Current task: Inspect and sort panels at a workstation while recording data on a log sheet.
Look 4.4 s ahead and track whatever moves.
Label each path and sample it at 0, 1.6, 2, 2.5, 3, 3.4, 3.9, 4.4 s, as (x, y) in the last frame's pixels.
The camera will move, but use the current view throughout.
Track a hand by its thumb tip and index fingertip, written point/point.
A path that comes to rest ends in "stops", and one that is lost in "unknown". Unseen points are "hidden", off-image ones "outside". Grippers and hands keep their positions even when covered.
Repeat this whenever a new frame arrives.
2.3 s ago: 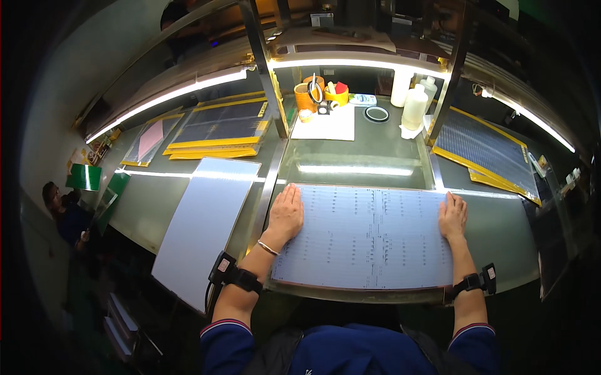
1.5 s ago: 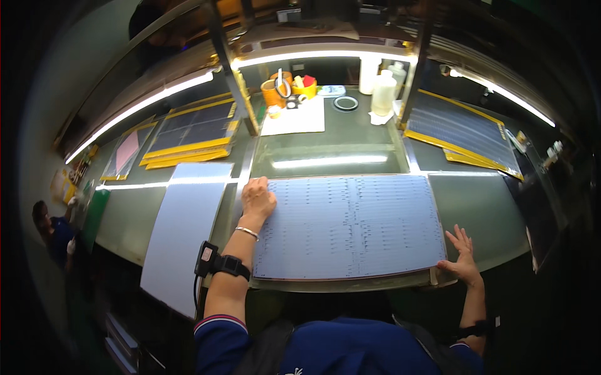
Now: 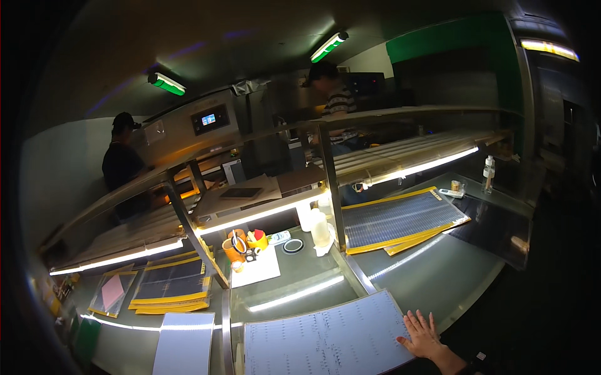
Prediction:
pale blue panel with printed film: (324, 345) (316, 295) (329, 359) stops
plain pale blue panel: (183, 347) (183, 347) (189, 369) (182, 374) (273, 368) (268, 364) (271, 360) (271, 358)
transparent printed film sheet: hidden hidden hidden hidden outside (259, 374) (258, 370) (257, 367)
right hand: (399, 339)/(407, 318) (424, 222)/(419, 223) (365, 321)/(362, 308) (339, 355)/(329, 347) (313, 339)/(289, 352) (298, 357)/(281, 365) (304, 354)/(286, 363) (311, 356)/(293, 356)

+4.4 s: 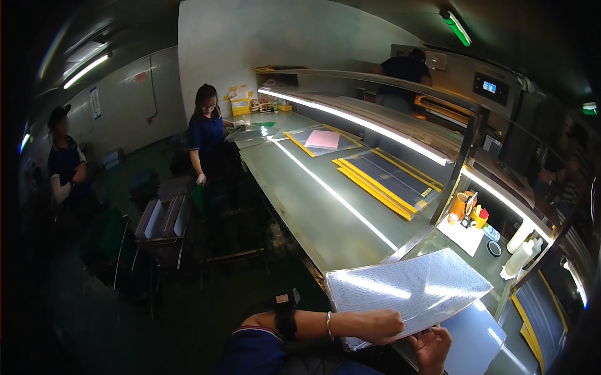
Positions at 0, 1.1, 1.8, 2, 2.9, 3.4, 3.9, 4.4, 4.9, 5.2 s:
plain pale blue panel: (406, 296) (460, 360) hidden hidden hidden hidden hidden hidden hidden hidden
transparent printed film sheet: (408, 292) (426, 313) (440, 290) (440, 284) (434, 290) (435, 300) (440, 309) (443, 315) (446, 353) (429, 343)
left hand: (396, 337)/(387, 333) (434, 264)/(426, 267) (409, 260)/(402, 261) (404, 260)/(398, 261) (411, 266)/(404, 265) (423, 270)/(417, 266) (443, 268)/(437, 261) (464, 246)/(459, 234) (386, 335)/(394, 333) (353, 312)/(349, 305)
right hand: (441, 326)/(429, 313) outside unknown

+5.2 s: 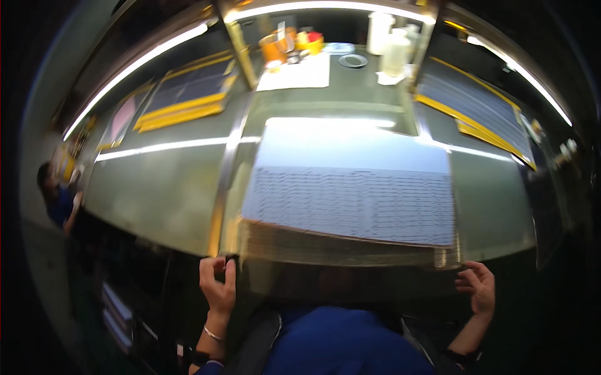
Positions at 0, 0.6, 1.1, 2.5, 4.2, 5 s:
transparent printed film sheet: (350, 220) (346, 184) (348, 187) (354, 187) (361, 181) (361, 181)
left hand: (240, 266)/(229, 263) (247, 217)/(252, 192) (246, 221)/(260, 198) (242, 228)/(255, 202) (296, 139)/(284, 123) (296, 138)/(282, 122)
right hand: (469, 269)/(467, 263) (464, 220)/(465, 216) (464, 222)/(463, 219) (438, 160)/(438, 148) (432, 210)/(445, 184) (429, 233)/(435, 204)

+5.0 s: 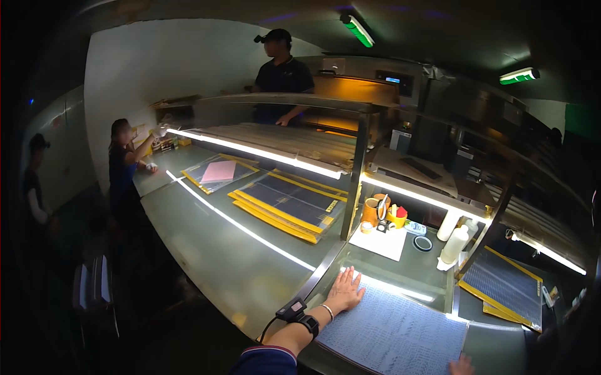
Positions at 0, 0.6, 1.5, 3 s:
pale blue panel with printed film: (394, 336) (394, 336) (384, 356) (330, 85)
transparent printed film sheet: (394, 336) (394, 336) (384, 356) (330, 85)
left hand: (362, 289)/(357, 272) (366, 289)/(360, 271) (289, 373)/(306, 360) (303, 87)/(305, 91)
right hand: outside/(444, 364) (460, 339)/(470, 331) (449, 374)/(461, 365) outside

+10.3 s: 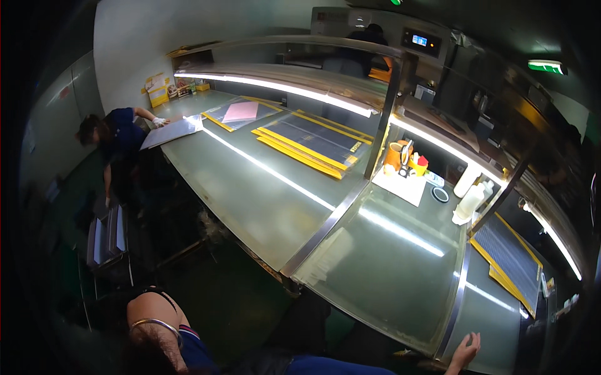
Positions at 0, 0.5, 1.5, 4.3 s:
left hand: (193, 309)/(190, 300) (216, 312)/(215, 296) (260, 341)/(269, 318) (173, 156)/(172, 154)

